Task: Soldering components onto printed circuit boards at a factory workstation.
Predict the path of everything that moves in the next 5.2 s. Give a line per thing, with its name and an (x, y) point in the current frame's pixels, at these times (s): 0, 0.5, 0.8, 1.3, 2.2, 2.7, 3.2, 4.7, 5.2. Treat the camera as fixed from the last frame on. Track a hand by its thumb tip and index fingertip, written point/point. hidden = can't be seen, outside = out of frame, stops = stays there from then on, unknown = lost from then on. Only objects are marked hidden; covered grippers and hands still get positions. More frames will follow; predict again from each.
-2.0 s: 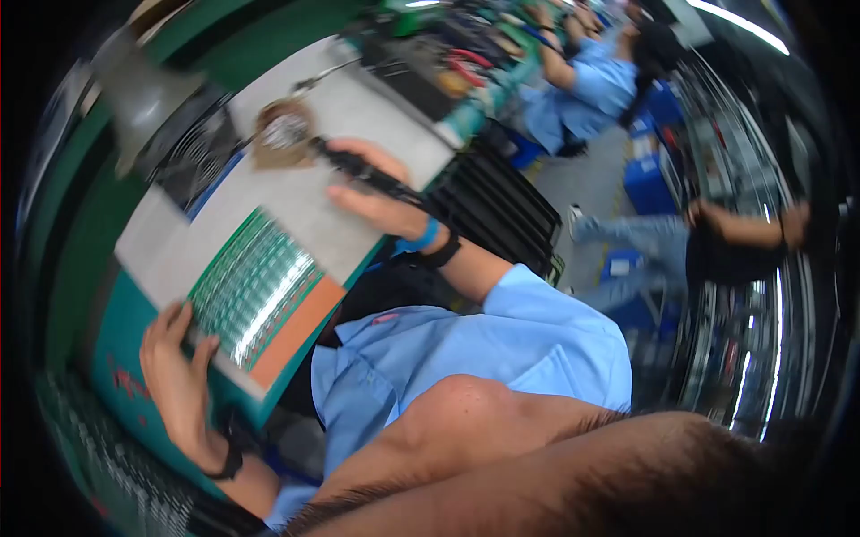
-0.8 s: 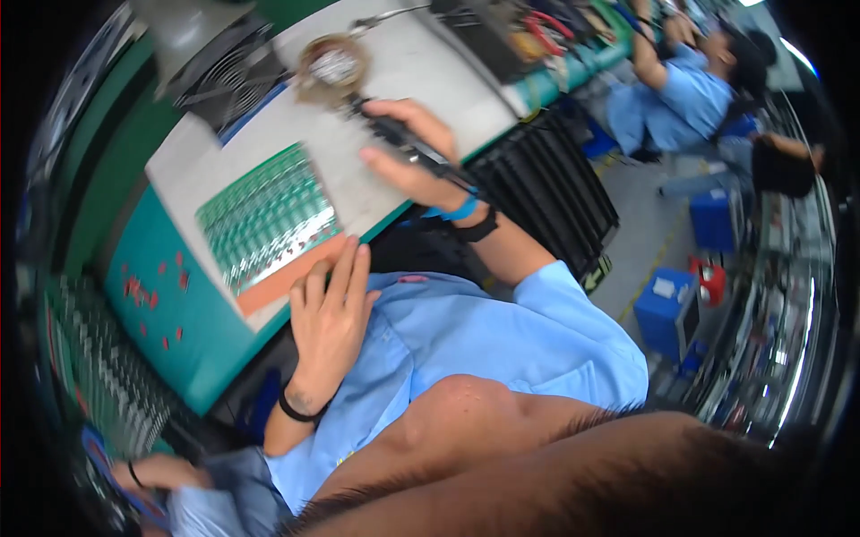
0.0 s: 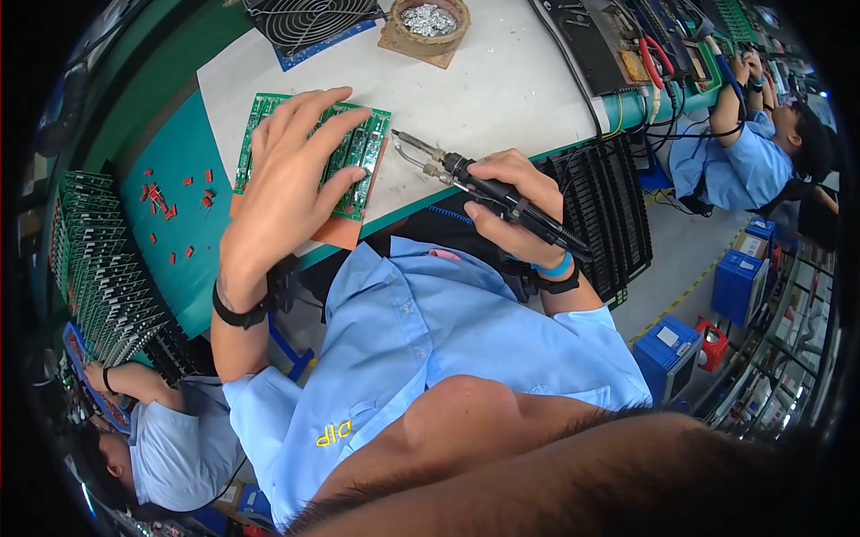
black soldering iron: (486, 192) (482, 192) (477, 194) (499, 157) (498, 111) (489, 159) (455, 213) (437, 204) (433, 201)
orange fixture plate with metal back: (304, 191) (301, 194) (299, 195) (308, 202) (292, 179) (276, 176) (274, 177) (266, 170) (266, 170)
left hand: (345, 170)/(361, 116) (352, 167)/(379, 123) (350, 171)/(376, 127) (331, 163)/(354, 117) (355, 219)/(351, 188) (314, 246)/(292, 210) (300, 243)/(267, 207) (298, 239)/(278, 208) (299, 238)/(283, 209)
right hand: (473, 207)/(473, 168) (468, 206)/(465, 170) (465, 210)/(460, 172) (464, 168)/(467, 120) (457, 117)/(477, 69) (473, 182)/(477, 139) (448, 237)/(433, 198) (433, 225)/(411, 192) (430, 221)/(406, 188)

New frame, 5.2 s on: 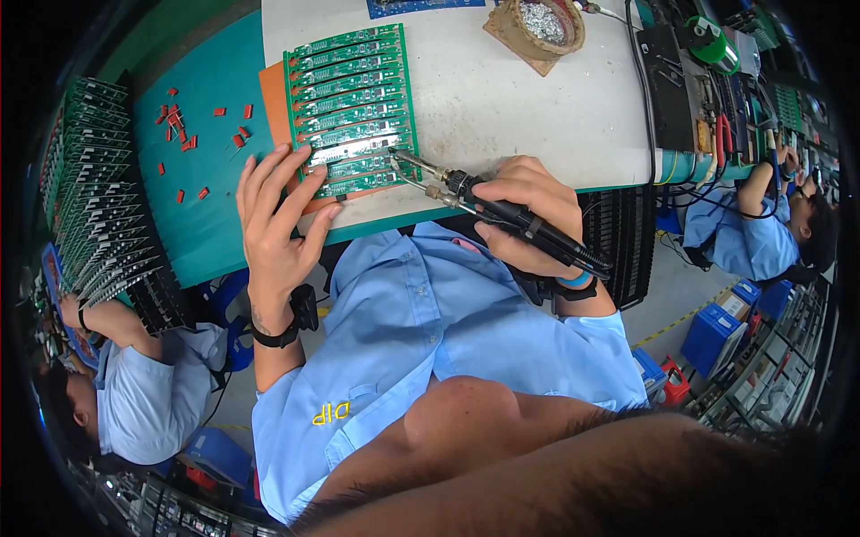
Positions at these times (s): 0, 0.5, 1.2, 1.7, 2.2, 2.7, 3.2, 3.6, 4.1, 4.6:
black soldering iron: (497, 208) (501, 199) (496, 193) (597, 115) (499, 188) (500, 186) (502, 172) (497, 170) (500, 160) (498, 155)
right hand: (485, 225)/(477, 188) (486, 216)/(481, 178) (482, 212)/(480, 170) (555, 136)/(587, 100) (486, 211)/(484, 169) (485, 210)/(482, 166) (484, 194)/(484, 151) (481, 192)/(480, 151) (485, 182)/(485, 137) (483, 177)/(480, 132)

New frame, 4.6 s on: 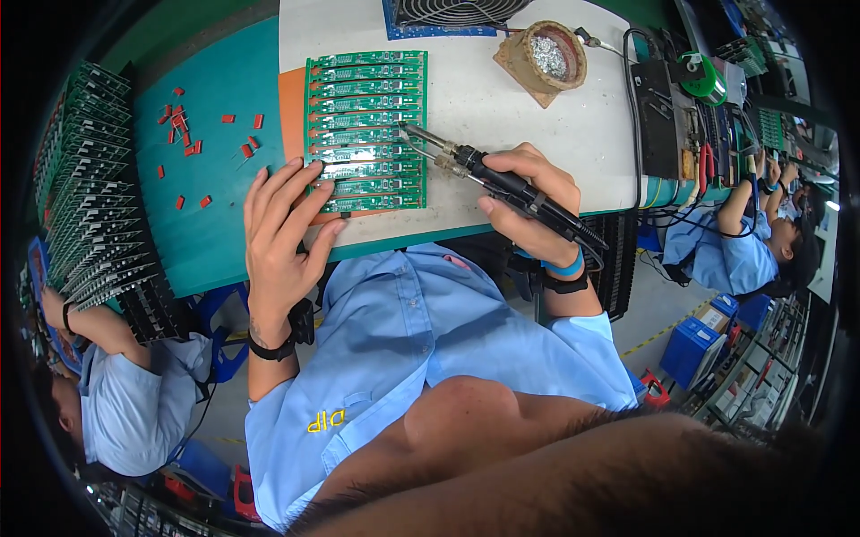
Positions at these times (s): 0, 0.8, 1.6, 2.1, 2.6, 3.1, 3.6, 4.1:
black soldering iron: (500, 181) (535, 166) (560, 157) (498, 208) (496, 208) (503, 197) (547, 166) (585, 140)
right hand: (485, 201)/(485, 159) (514, 190)/(528, 147) (525, 178)/(558, 136) (477, 224)/(480, 184) (475, 224)/(476, 185) (482, 211)/(488, 173) unknown

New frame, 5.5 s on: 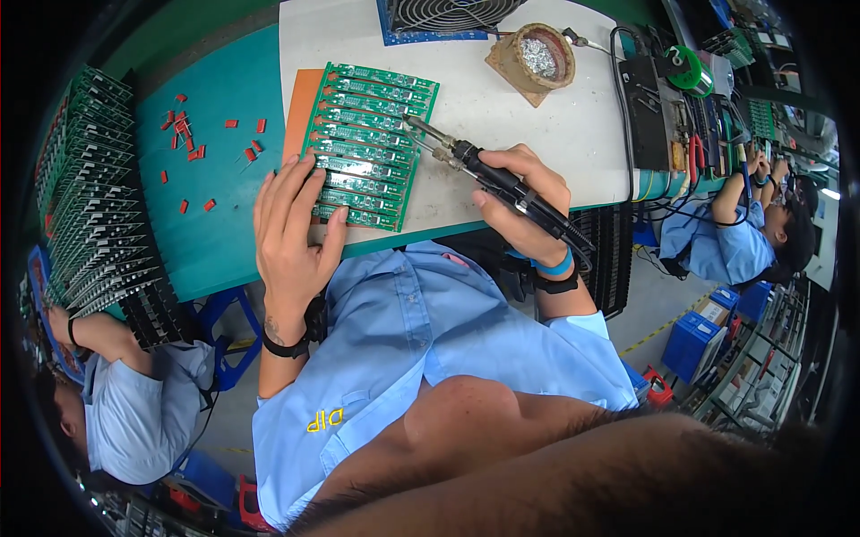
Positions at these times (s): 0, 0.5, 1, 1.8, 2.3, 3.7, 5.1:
black soldering iron: (497, 179) (509, 176) (501, 166) (564, 144) (500, 167) (501, 150) (504, 155)
right hand: (478, 196)/(482, 155) (485, 192)/(493, 152) (481, 183)/(486, 141) (533, 160)/(564, 127) (481, 184)/(487, 145) (484, 169)/(488, 129) (482, 172)/(489, 132)

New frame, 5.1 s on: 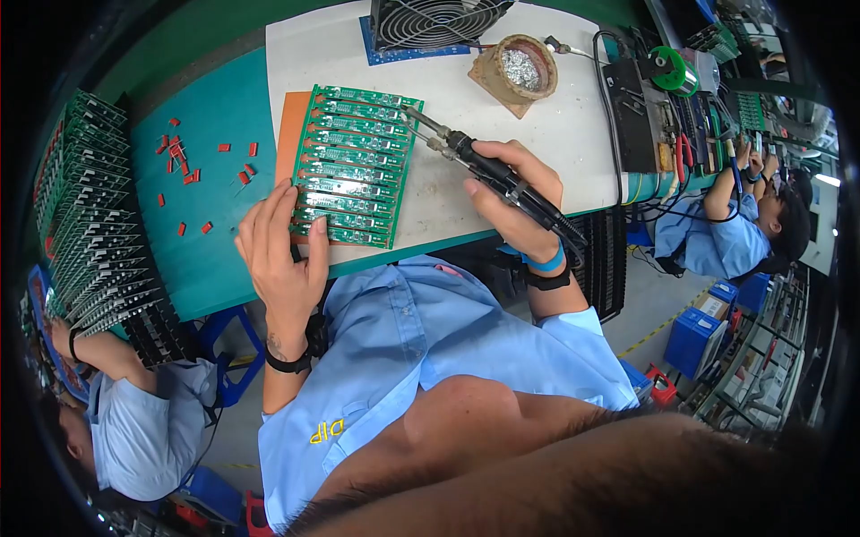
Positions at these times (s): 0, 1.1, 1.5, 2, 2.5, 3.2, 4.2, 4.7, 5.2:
black soldering iron: (489, 168) (560, 142) (562, 154) (560, 161) (566, 160) (555, 96) stops
green circuit board panel: (353, 165) (362, 170) (385, 189) (377, 175) outside stops
left hand: (317, 222)/(291, 188) (314, 217)/(290, 187) (301, 211)/(279, 182) (231, 222)/(228, 193) (189, 67)/(198, 64) unknown
right hand: (469, 186)/(474, 146) (527, 156)/(556, 128) (525, 161)/(555, 130) (518, 159)/(546, 127) (534, 155)/(561, 130) (572, 126)/(542, 97) (460, 164)/(449, 139) (443, 170)/(440, 143) (375, 212)/(360, 203)

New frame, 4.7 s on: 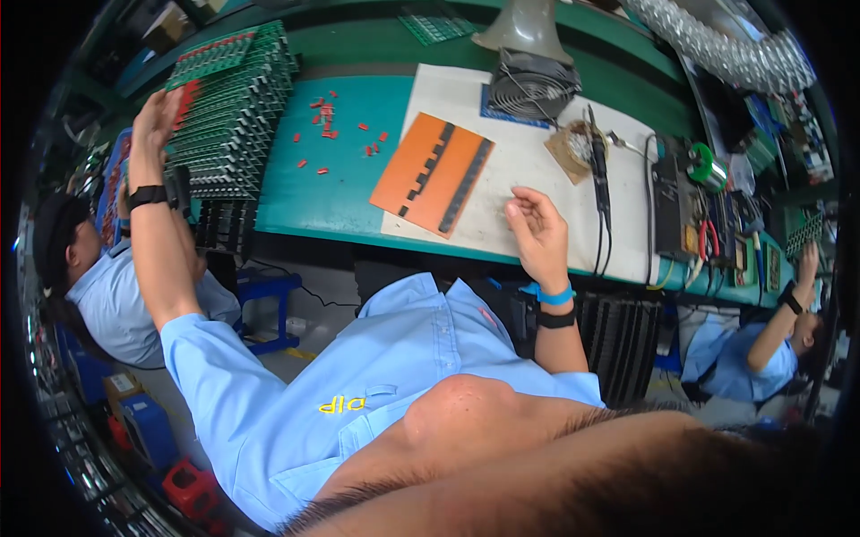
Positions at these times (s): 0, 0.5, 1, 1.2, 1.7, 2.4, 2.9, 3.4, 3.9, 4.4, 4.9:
orange fixture plate with metal back: (431, 175) (433, 172) (489, 195) (490, 186) (490, 186) (484, 190) (497, 197) (510, 198) (455, 188) (509, 170) (462, 207)
green circuit board panel with red capacitors: (212, 58) (198, 60) (395, 181) (423, 197) (431, 226) (396, 234) (367, 201) (365, 193) (401, 203) (403, 200) (421, 212)
left hand: (162, 93)/(172, 91) (134, 113)/(144, 107) (299, 167)/(305, 168) (336, 176)/(344, 178) (320, 178)/(386, 192) (333, 201)/(429, 202) (303, 200)/(386, 150) (314, 198)/(386, 141) (337, 221)/(394, 176) (347, 210)/(406, 172) (366, 212)/(423, 182)
right hand: (509, 209)/(512, 190) (448, 221)/(441, 208) (514, 213)/(508, 194) (504, 215)/(495, 198) (508, 201)/(494, 193) (478, 208)/(480, 177) (484, 266)/(486, 211) (534, 247)/(529, 207) (504, 211)/(500, 182) (522, 203)/(528, 165) (473, 213)/(491, 175)

